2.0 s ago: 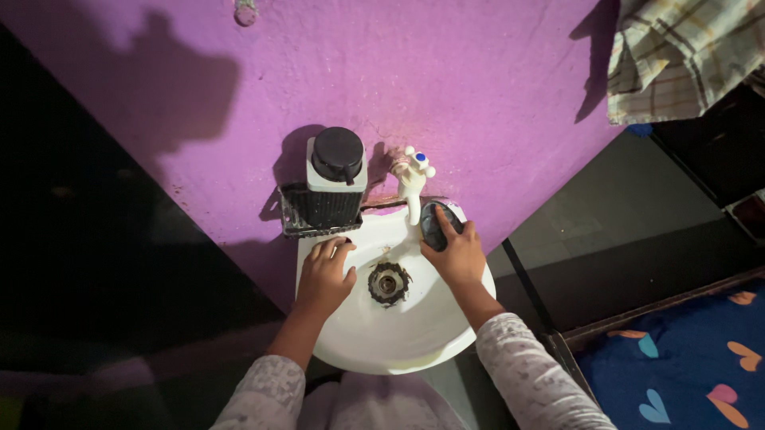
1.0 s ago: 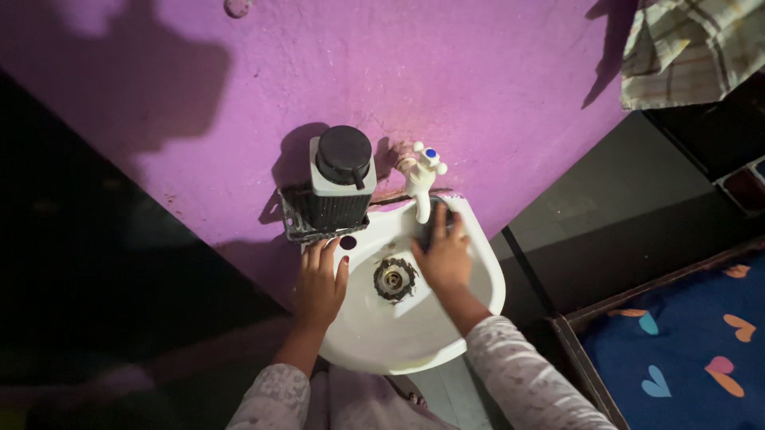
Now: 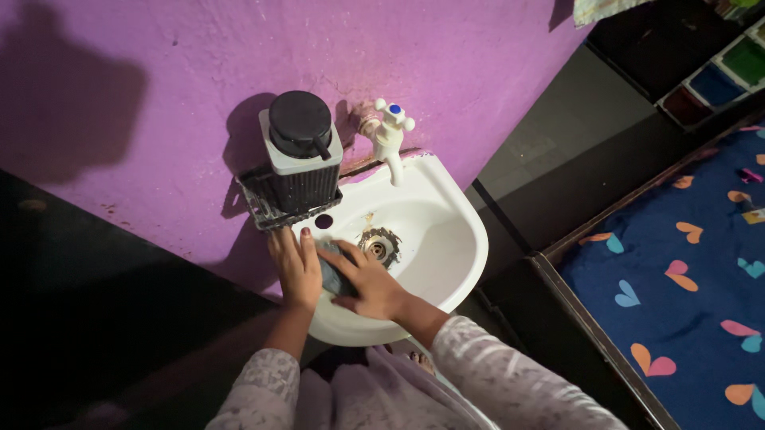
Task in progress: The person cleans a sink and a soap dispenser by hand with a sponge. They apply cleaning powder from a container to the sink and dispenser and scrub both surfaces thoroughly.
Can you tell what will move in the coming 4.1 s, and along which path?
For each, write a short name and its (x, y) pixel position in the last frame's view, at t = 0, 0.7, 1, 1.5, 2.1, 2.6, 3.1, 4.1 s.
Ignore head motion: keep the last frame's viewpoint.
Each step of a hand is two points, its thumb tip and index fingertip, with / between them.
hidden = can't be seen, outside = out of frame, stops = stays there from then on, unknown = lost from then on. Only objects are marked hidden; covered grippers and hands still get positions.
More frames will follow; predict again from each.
dark oval scrub brush with yellow bristles: (336, 270) (366, 274) (411, 237) (410, 247) (406, 254) (434, 246) (434, 251) (386, 268)
left hand: (308, 232)/(291, 217) (349, 236)/(338, 219) (347, 231)/(336, 216) (342, 233)/(330, 221) (343, 234)/(330, 226) (342, 233)/(329, 225) (341, 232)/(330, 227) (339, 236)/(331, 231)
right hand: (336, 304)/(319, 250) (364, 300)/(355, 263) (401, 261)/(402, 228) (409, 271)/(398, 238) (405, 279)/(391, 250) (427, 274)/(419, 244) (428, 276)/(422, 250) (399, 295)/(376, 272)

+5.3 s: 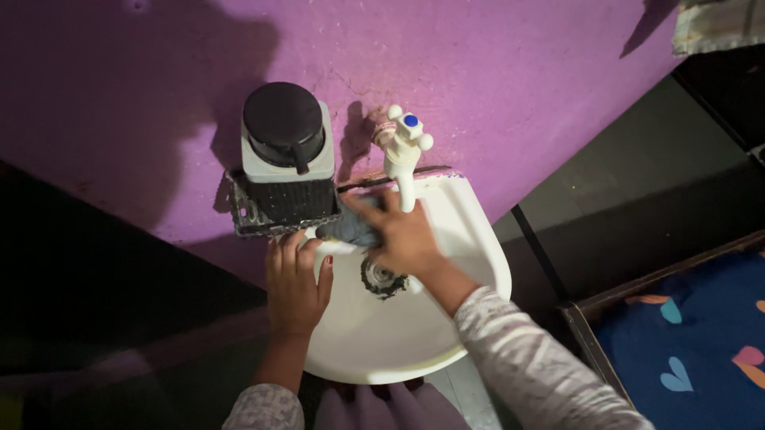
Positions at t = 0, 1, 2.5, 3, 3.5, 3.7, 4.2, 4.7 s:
dark oval scrub brush with yellow bristles: (355, 227) (358, 220) (459, 214) (453, 208) (453, 276) (408, 300) (431, 290) (445, 274)
left hand: (331, 259)/(315, 240) (336, 261)/(312, 231) (332, 255)/(324, 235) (330, 254)/(322, 238) (327, 254)/(322, 240) (328, 251)/(323, 238) (317, 250)/(313, 239) (310, 252)/(306, 237)
right hand: (370, 256)/(355, 201) (355, 247)/(355, 207) (444, 236)/(461, 195) (437, 229)/(454, 187) (447, 303)/(449, 257) (390, 317)/(413, 294) (417, 308)/(429, 283) (441, 299)/(433, 273)

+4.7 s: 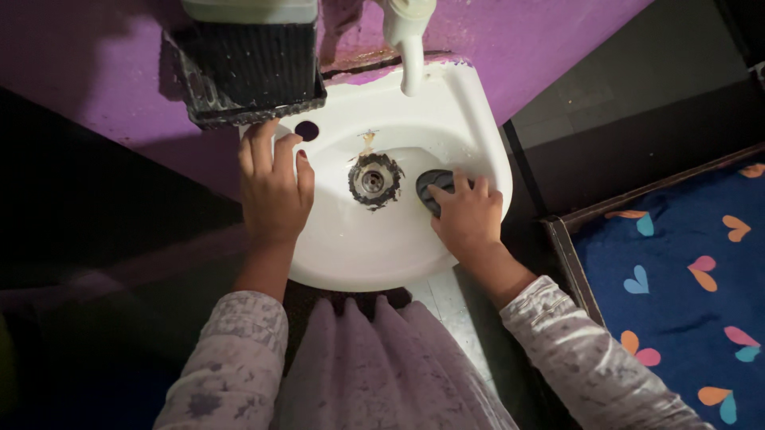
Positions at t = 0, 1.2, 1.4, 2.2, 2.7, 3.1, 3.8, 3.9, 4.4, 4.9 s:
dark oval scrub brush with yellow bristles: (445, 195) (398, 219) (392, 224) (321, 161) (345, 121) (316, 133) (339, 117) (313, 128) (374, 123) (359, 239)
left hand: (300, 157)/(295, 138) (286, 151)/(281, 133) (262, 145)/(259, 129) (202, 163)/(222, 146) (232, 174)/(241, 161) (264, 146)/(261, 132) (305, 150)/(292, 135) (305, 150)/(286, 132) (297, 174)/(287, 150) (331, 242)/(342, 217)
right hand: (439, 221)/(432, 194) (392, 238)/(392, 210) (390, 255)/(386, 222) (306, 197)/(298, 147) (346, 154)/(319, 108) (322, 166)/(309, 118) (328, 147)/(326, 95) (308, 154)/(297, 114) (351, 151)/(363, 93) (348, 260)/(345, 229)

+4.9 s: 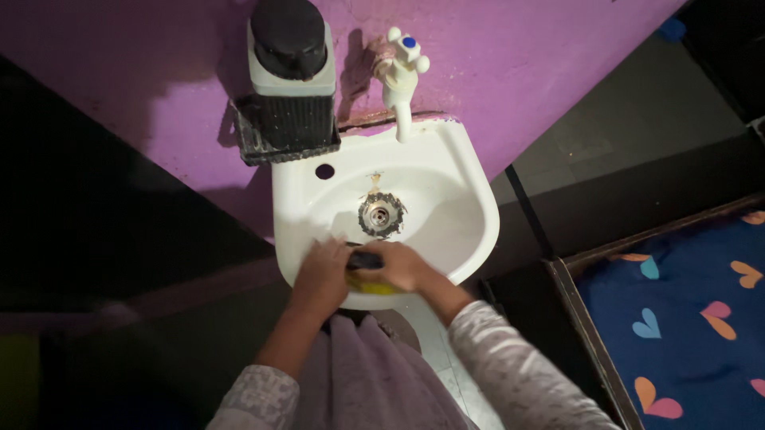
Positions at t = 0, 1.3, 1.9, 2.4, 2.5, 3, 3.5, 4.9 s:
dark oval scrub brush with yellow bristles: (366, 265) (411, 256) (406, 258) (363, 256) (357, 256) (408, 248) (382, 240) (371, 210)
left hand: (341, 268)/(351, 245) (402, 281)/(399, 265) (394, 287)/(387, 279) (358, 276)/(343, 275) (348, 276)/(335, 275) (398, 279)/(392, 273) (353, 263)/(354, 258) (350, 234)/(352, 216)
right hand: (356, 283)/(354, 256) (422, 273)/(412, 257) (421, 278)/(408, 261) (373, 284)/(371, 257) (366, 284)/(365, 259) (425, 262)/(416, 243) (392, 265)/(382, 222) (386, 236)/(367, 187)

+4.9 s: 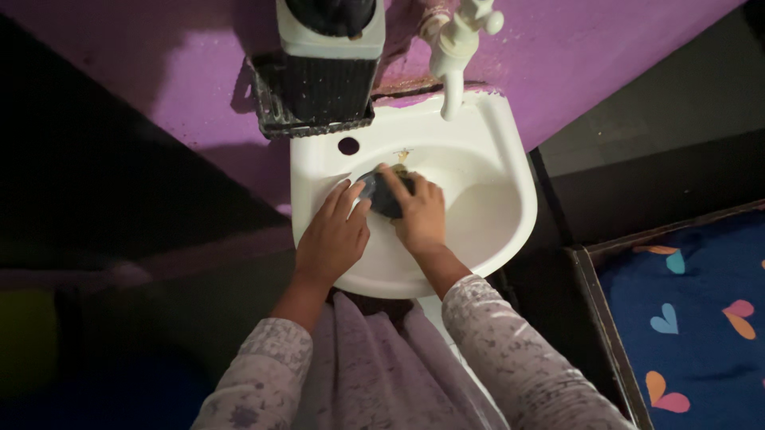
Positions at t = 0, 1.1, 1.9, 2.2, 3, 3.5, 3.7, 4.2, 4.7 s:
dark oval scrub brush with yellow bristles: (385, 192) (388, 174) (388, 138) (447, 135) (456, 127) (368, 144) (449, 132) (355, 163) (344, 245)
left hand: (364, 219)/(366, 201) (364, 220)/(370, 191) (362, 228)/(368, 196) (364, 230)/(367, 196) (370, 229)/(374, 196) (362, 232)/(367, 199) (361, 231)/(366, 198) (376, 231)/(368, 199) (310, 216)/(267, 187)
right hand: (399, 221)/(383, 167) (403, 196)/(376, 158) (411, 171)/(388, 112) (462, 167)/(448, 116) (465, 160)/(454, 105) (404, 167)/(371, 126) (466, 161)/(448, 109) (364, 194)/(366, 146) (336, 275)/(347, 214)

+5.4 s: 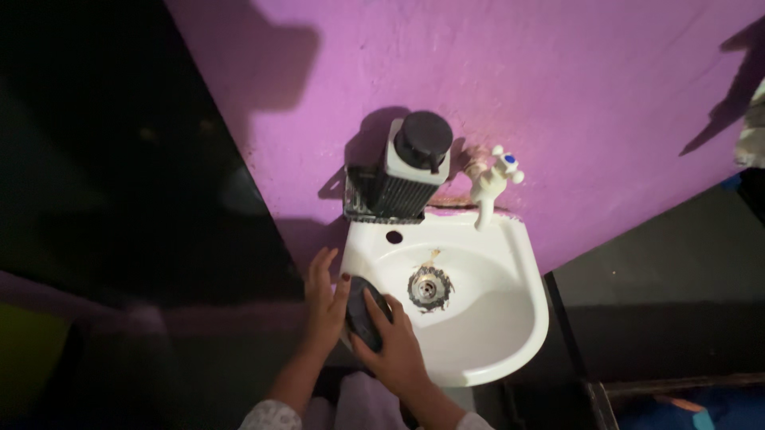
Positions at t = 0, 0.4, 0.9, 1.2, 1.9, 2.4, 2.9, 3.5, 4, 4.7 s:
dark oval scrub brush with yellow bristles: (367, 313) (363, 276) (364, 311) (364, 257) (392, 325) (405, 323) (458, 310) (448, 308) (430, 307) (447, 291)
left hand: (346, 276)/(333, 252) (348, 282)/(334, 259) (349, 279)/(333, 254) (347, 280)/(330, 255) (371, 271)/(358, 249) (391, 280)/(382, 261) (379, 278)/(384, 253) (373, 273)/(380, 250) (371, 275)/(377, 253) (372, 277)/(376, 255)
right hand: (353, 341)/(368, 291) (348, 302)/(367, 254) (353, 335)/(370, 288) (347, 276)/(378, 238) (391, 353)/(392, 309) (384, 327)/(404, 313) (442, 323)/(454, 302) (432, 323)/(443, 298) (425, 330)/(425, 300) (440, 316)/(445, 286)

